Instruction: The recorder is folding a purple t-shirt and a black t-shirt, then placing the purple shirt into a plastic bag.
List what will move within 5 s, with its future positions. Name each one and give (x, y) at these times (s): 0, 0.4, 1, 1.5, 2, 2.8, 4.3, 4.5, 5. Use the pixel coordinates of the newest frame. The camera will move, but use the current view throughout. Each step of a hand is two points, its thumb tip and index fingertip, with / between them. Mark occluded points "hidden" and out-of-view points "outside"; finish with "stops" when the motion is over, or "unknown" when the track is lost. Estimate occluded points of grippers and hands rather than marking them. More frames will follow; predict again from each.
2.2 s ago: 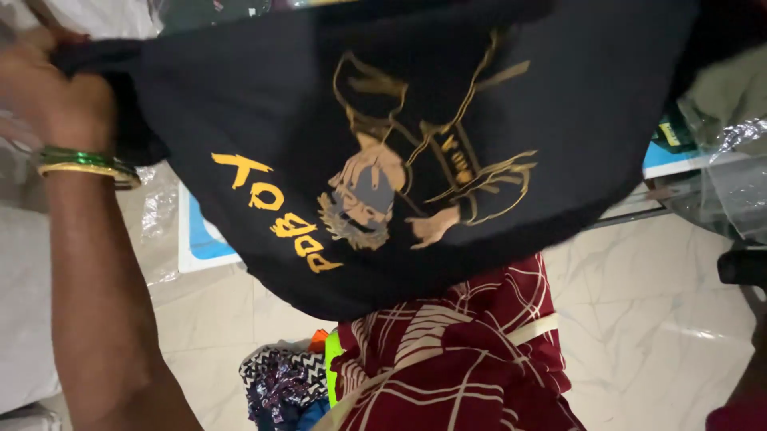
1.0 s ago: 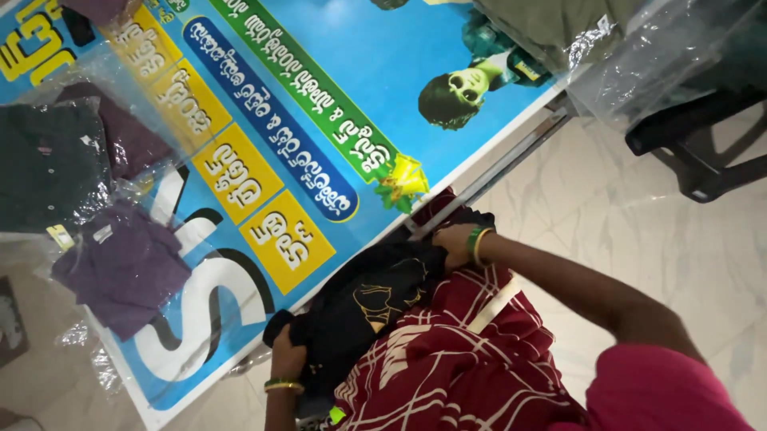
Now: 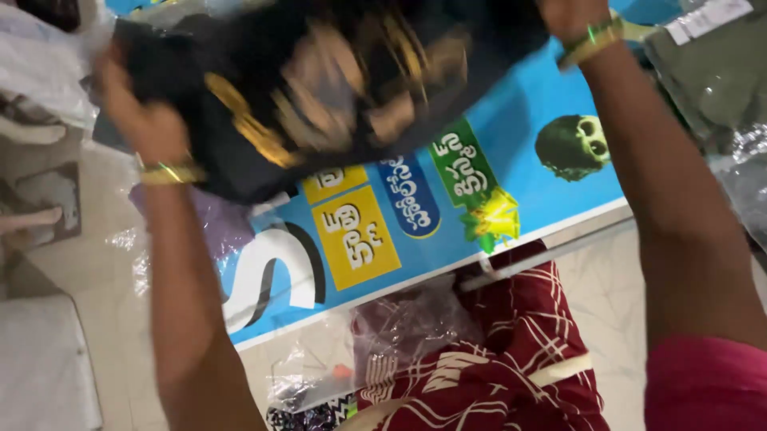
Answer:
black printed t-shirt: (336, 84) (422, 192) (413, 155) (383, 90) (413, 87) (435, 140) (436, 170) (436, 170) (434, 180)
left hand: (146, 102)/(112, 57) (311, 258)/(298, 219) (343, 181)/(331, 150) (303, 125)/(290, 96) (323, 199)/(322, 172) (356, 230)/(335, 210) (304, 192)/(291, 196) (304, 144)/(280, 121) (298, 127)/(284, 112)

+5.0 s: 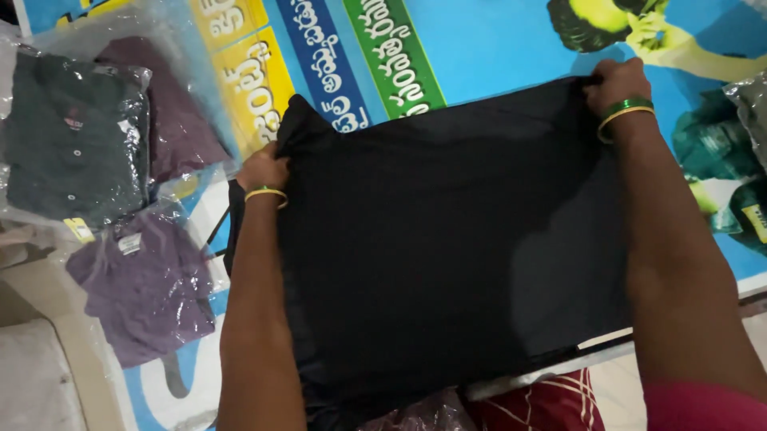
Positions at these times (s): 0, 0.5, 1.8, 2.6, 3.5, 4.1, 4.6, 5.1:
black printed t-shirt: (455, 245) (460, 236) (453, 266) (468, 248) (463, 284) (446, 293) (439, 284) (459, 265)
left hand: (287, 160)/(268, 139) (278, 155)/(276, 143) (264, 291)/(263, 279) (322, 276)/(316, 267) (345, 293)/(346, 284) (279, 299)/(277, 284) (283, 276)/(277, 269) (252, 250)/(247, 243)
right hand: (587, 89)/(598, 71) (595, 80)/(601, 69) (649, 211)/(649, 203) (652, 192)/(651, 171) (358, 294)/(337, 275) (344, 289)/(336, 268) (340, 265)/(339, 257) (503, 166)/(502, 161)

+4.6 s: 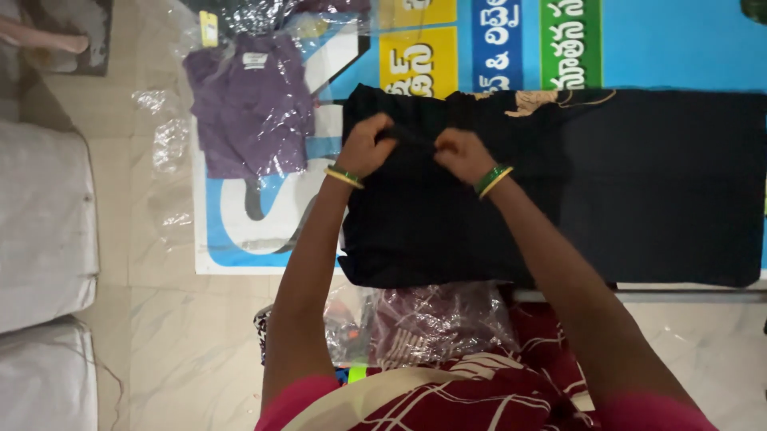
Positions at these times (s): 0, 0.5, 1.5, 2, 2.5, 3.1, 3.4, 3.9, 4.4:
black printed t-shirt: (551, 186) (568, 178) (538, 158) (524, 169) (534, 177) (553, 179) (556, 183) (534, 183) (531, 174)
left hand: (395, 140)/(392, 131) (371, 107)/(369, 97) outside outside (301, 17)/(299, 5) (357, 146)/(361, 136) (373, 160)/(363, 136) (357, 146)/(354, 133) (372, 162)/(361, 143)
right hand: (438, 156)/(438, 149) (624, 113)/(626, 107) (745, 61)/(743, 54) unknown

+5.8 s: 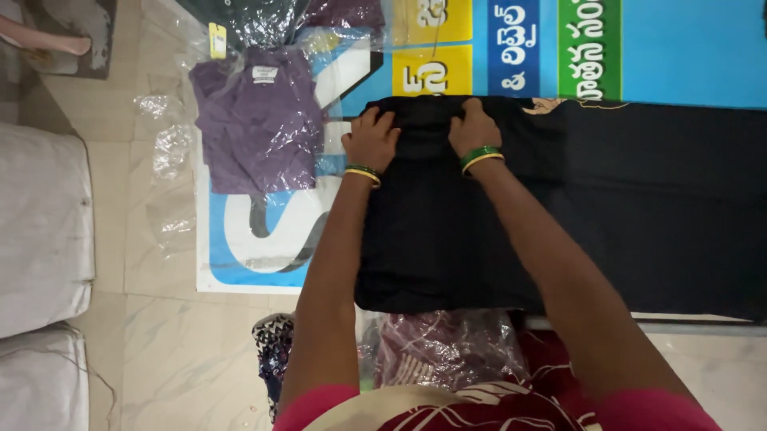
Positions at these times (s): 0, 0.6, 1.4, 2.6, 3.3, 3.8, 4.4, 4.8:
black printed t-shirt: (569, 206) (573, 206) (585, 211) (590, 187) (586, 176) (579, 169) (579, 175) (568, 161)
left hand: (396, 132)/(391, 113) (414, 126)/(408, 99) (424, 145)/(408, 105) (471, 283)/(456, 239) (414, 231)/(383, 209) (388, 226)/(377, 218) (364, 193)/(374, 184) (348, 136)/(354, 131)
right hand: (455, 119)/(466, 109) (456, 118)/(466, 113) (705, 137)/(733, 110) (649, 251)/(676, 233) (727, 244)/(759, 230) outside outside outside

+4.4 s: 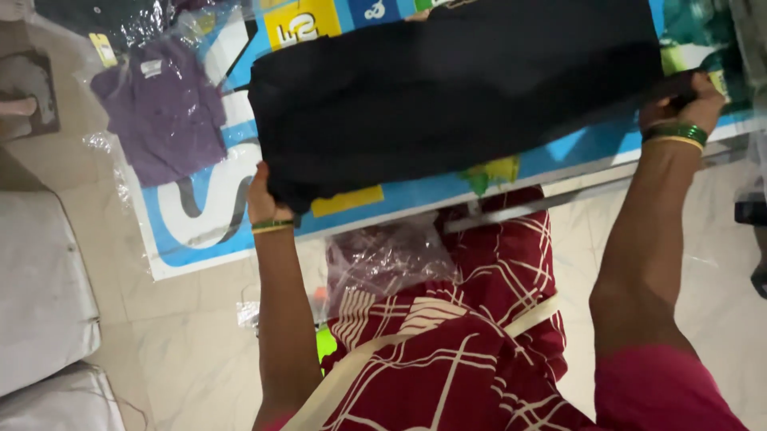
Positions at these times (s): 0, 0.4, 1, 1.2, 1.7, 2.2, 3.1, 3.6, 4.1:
black printed t-shirt: (461, 96) (457, 90) (477, 79) (475, 97) (471, 121) (486, 131) (459, 133) (461, 127) (470, 127)
left hand: (266, 162)/(277, 154) (249, 122)/(254, 116) (345, 153)/(330, 142) (349, 179)/(335, 165) (329, 162)/(325, 149) (330, 104)/(323, 96) (332, 148)/(316, 124) (314, 129)/(309, 117) (295, 103)/(286, 96)
right hand: (700, 72)/(696, 74) (686, 40)/(673, 42) (549, 128)/(553, 105) (553, 148)/(551, 125) (492, 152)/(495, 135) (400, 138)/(397, 120) (626, 103)/(625, 83) (643, 78)/(640, 74) (650, 56)/(646, 51)

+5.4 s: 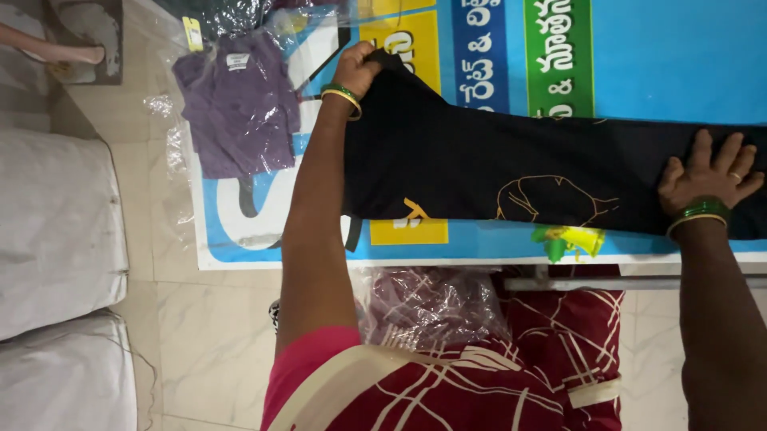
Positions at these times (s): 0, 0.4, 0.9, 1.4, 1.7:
black printed t-shirt: (557, 171) (524, 170) (511, 174) (515, 168) (519, 159)
left hand: (381, 66)/(381, 64) (384, 88)/(390, 77) (338, 116)/(341, 108) (334, 157)/(333, 151) (322, 153)/(322, 146)
right hand: (676, 161)/(708, 132) (499, 113)/(505, 77) (391, 105)/(390, 92) (393, 174)/(386, 169) (393, 190)/(389, 172)

